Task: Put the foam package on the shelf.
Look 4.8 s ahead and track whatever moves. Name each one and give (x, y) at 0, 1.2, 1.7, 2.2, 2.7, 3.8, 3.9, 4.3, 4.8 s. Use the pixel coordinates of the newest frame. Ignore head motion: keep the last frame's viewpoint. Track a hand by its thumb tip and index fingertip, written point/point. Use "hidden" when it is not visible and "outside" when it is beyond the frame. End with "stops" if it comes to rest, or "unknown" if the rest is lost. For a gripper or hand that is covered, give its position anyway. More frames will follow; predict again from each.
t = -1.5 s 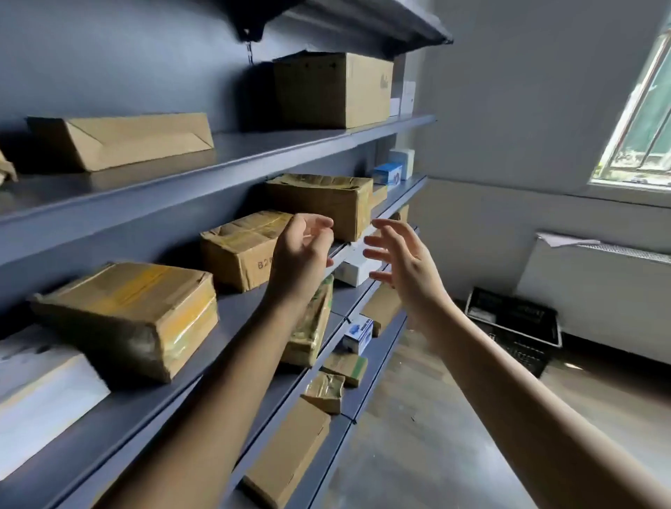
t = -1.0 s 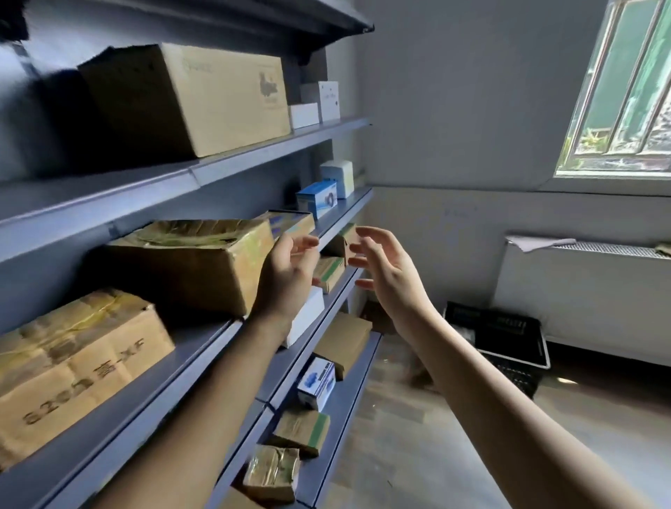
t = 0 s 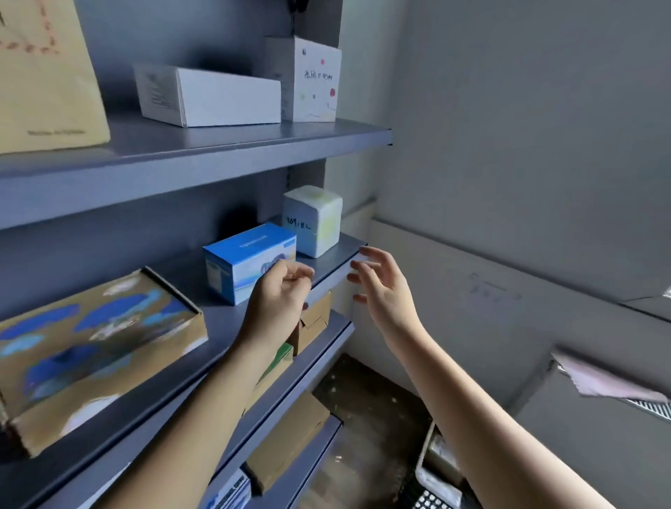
white foam package with yellow tape: (312, 220) (320, 214) (320, 217) (353, 224) (361, 225) (354, 223) (352, 224) (356, 224) (358, 220)
left hand: (302, 273)/(311, 270) (334, 235)/(315, 217) (329, 239)/(299, 222) (346, 229)/(321, 222) (343, 230)/(337, 217) (352, 225)/(332, 228) (344, 227)/(337, 228) (344, 225)/(324, 218) (359, 213)/(328, 215)
right hand: (359, 260)/(356, 247) (336, 221)/(330, 210) (334, 221)/(333, 216) (369, 209)/(361, 216) (381, 211)/(369, 220) (372, 210)/(369, 204) (372, 211)/(364, 213) (374, 215)/(358, 218) (380, 211)/(364, 208)

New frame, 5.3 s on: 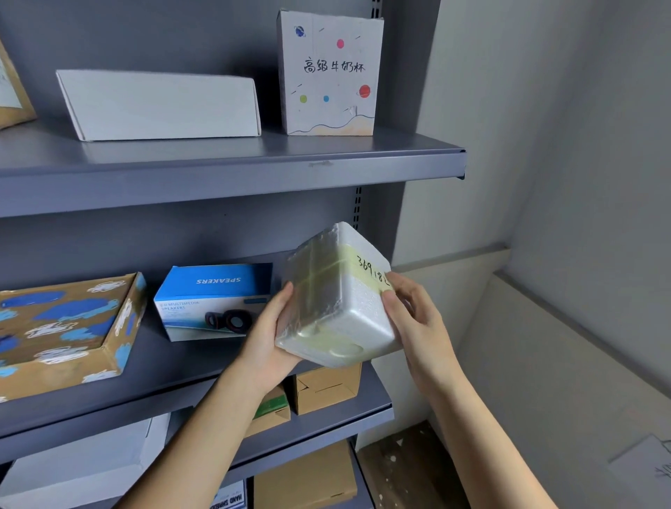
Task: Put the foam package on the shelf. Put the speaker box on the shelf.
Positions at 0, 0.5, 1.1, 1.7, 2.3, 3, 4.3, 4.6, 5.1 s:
white foam package with yellow tape: (338, 296) (342, 306) (341, 300) (340, 291) (343, 261) (329, 263) stops
blue and white speaker box: (214, 301) (214, 301) (214, 301) (214, 301) (214, 301) (217, 300) (221, 283) (213, 284) (201, 287)
left hand: (296, 283)/(322, 285) (295, 275)/(321, 301) (313, 319)/(299, 271) (318, 315)/(304, 279) (331, 296)/(316, 265) (172, 311)/(156, 283) (210, 312)/(176, 282) (208, 299)/(191, 284) (208, 297)/(196, 290)
right hand: (385, 294)/(381, 280) (401, 271)/(368, 286) (383, 306)/(387, 284) (381, 288)/(359, 270) (374, 290)/(371, 273) (281, 315)/(278, 292) (248, 299)/(275, 264) (221, 313)/(253, 260) (228, 305)/(233, 273)

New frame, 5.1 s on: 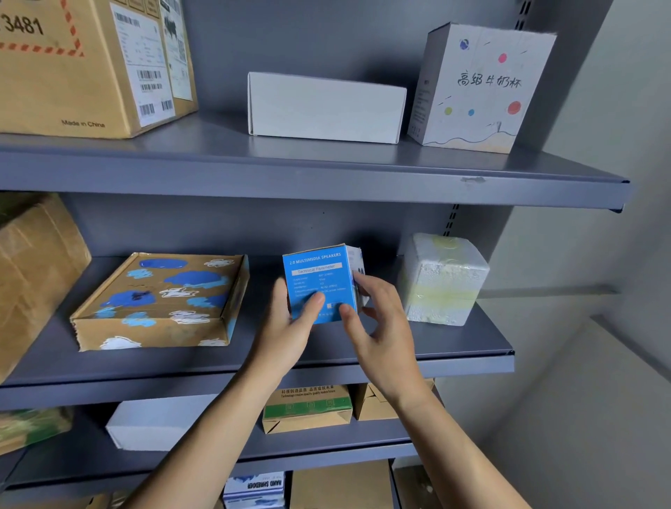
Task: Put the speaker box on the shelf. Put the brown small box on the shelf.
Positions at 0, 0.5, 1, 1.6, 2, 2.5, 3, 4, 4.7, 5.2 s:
blue and white speaker box: (323, 281) (329, 277) (333, 283) (327, 278) (329, 281) (330, 288) (324, 289) (325, 294) (333, 290) (333, 290)
small brown box with blue cloud pattern: (163, 301) (163, 301) (163, 301) (163, 301) (163, 301) (163, 301) (163, 301) (163, 301) (163, 301) (184, 297)
left hand: (325, 292)/(312, 283) (332, 296)/(301, 272) (280, 289)/(294, 284) (278, 300)/(277, 277) (288, 284)/(285, 295) (266, 262)/(273, 272) (273, 305)/(270, 260) (282, 321)/(281, 277) (249, 307)/(253, 282) (168, 321)/(174, 308)
right hand: (345, 303)/(350, 273) (349, 307)/(334, 285) (375, 296)/(379, 288) (336, 317)/(364, 271) (357, 297)/(371, 263) (386, 289)/(382, 272) (384, 297)/(375, 302) (360, 323)/(363, 296) (296, 329)/(290, 302) (216, 325)/(223, 302)

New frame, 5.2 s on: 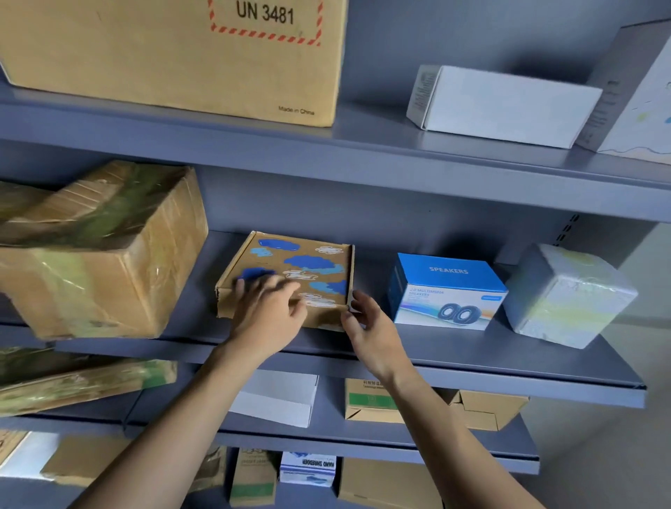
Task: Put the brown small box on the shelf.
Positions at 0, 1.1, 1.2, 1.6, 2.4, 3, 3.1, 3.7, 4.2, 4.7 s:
small brown box with blue cloud pattern: (288, 278) (289, 328) (293, 328) (270, 325) (247, 337) (263, 342) (260, 343) (255, 320) (234, 325) (266, 346)
left hand: (300, 302)/(296, 289) (285, 373)/(281, 354) (272, 373)/(272, 359) (280, 380)/(291, 342) (270, 359)/(235, 311) (172, 342)/(201, 336) (168, 339)/(198, 335) (245, 346)/(251, 305) (252, 357)/(214, 296) (179, 307)/(207, 316)
right hand: (343, 312)/(345, 290) (340, 362)/(350, 350) (340, 377)/(346, 354) (311, 413)/(329, 359) (239, 428)/(246, 369) (348, 380)/(362, 353) (356, 390)/(348, 365) (286, 421)/(340, 372) (233, 431)/(240, 371) (369, 358)/(393, 322)

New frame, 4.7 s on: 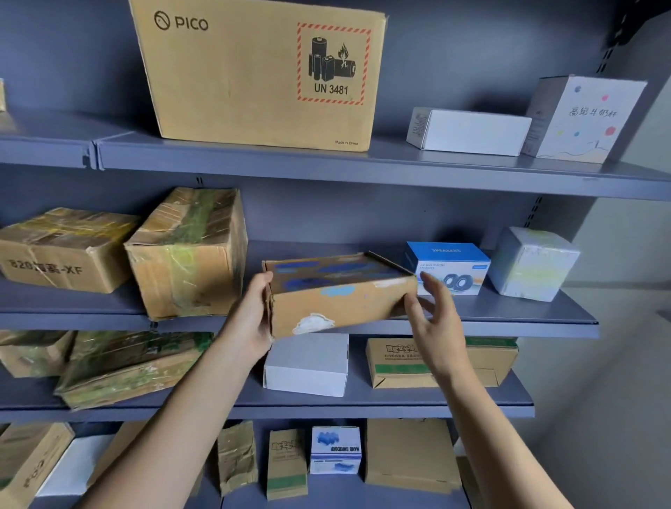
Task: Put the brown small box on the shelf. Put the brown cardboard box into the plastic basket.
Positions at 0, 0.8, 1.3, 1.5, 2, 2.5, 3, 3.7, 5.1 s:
small brown box with blue cloud pattern: (339, 293) (337, 293) (342, 285) (341, 277) (322, 282) (325, 286) (324, 282) (330, 266) (330, 266)
left hand: (276, 274)/(294, 279) (277, 313)/(282, 288) (267, 301)/(272, 284) (270, 294)/(275, 263) (269, 292)/(266, 279) (281, 311)/(279, 287) (286, 312)/(285, 297) (216, 289)/(225, 284) (216, 232)/(229, 227)
right hand: (406, 294)/(417, 273) (391, 290)/(392, 280) (376, 313)/(379, 288) (376, 307)/(385, 284) (365, 301)/(378, 276) (362, 307)/(372, 286) (360, 303)/(362, 294) (266, 307)/(275, 316) (243, 252)/(241, 254)

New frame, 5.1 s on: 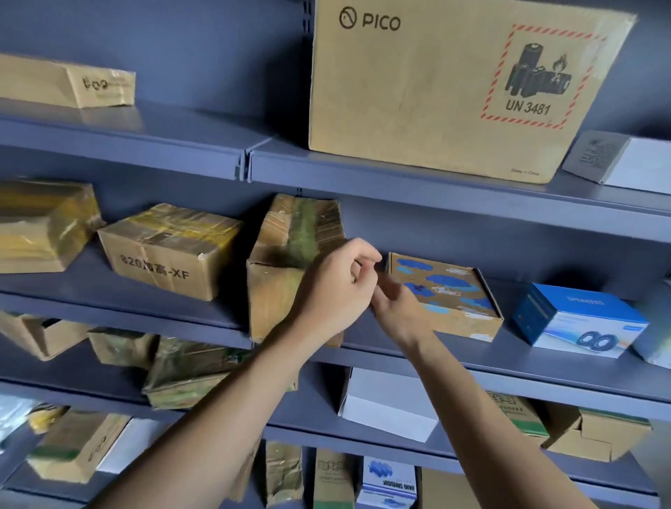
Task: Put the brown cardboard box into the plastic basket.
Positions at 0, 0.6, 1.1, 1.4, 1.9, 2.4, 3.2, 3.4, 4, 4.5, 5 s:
long brown cardboard box with greenish tape: (295, 268) (303, 285) (318, 331) (325, 371) (334, 391) (270, 392) (278, 374) (254, 398) (253, 444) (278, 465) (273, 429)
left hand: (365, 266)/(379, 261) (261, 269)/(247, 269) (263, 377)/(271, 338) (231, 508)/(254, 425) (278, 473)/(268, 424) (151, 483)/(213, 417) (163, 482)/(172, 410) (178, 433)/(174, 392) (136, 424)/(141, 366) outside/(206, 412) (121, 464)/(213, 417)
right hand: (366, 282)/(359, 281) (356, 277)/(341, 284) (381, 357)/(349, 375) (393, 438)/(369, 432) (396, 464)/(381, 438) (312, 485)/(297, 411) outside/(294, 463) outside/(293, 490) outside/(300, 439) (299, 491)/(325, 413) (304, 466)/(310, 409)

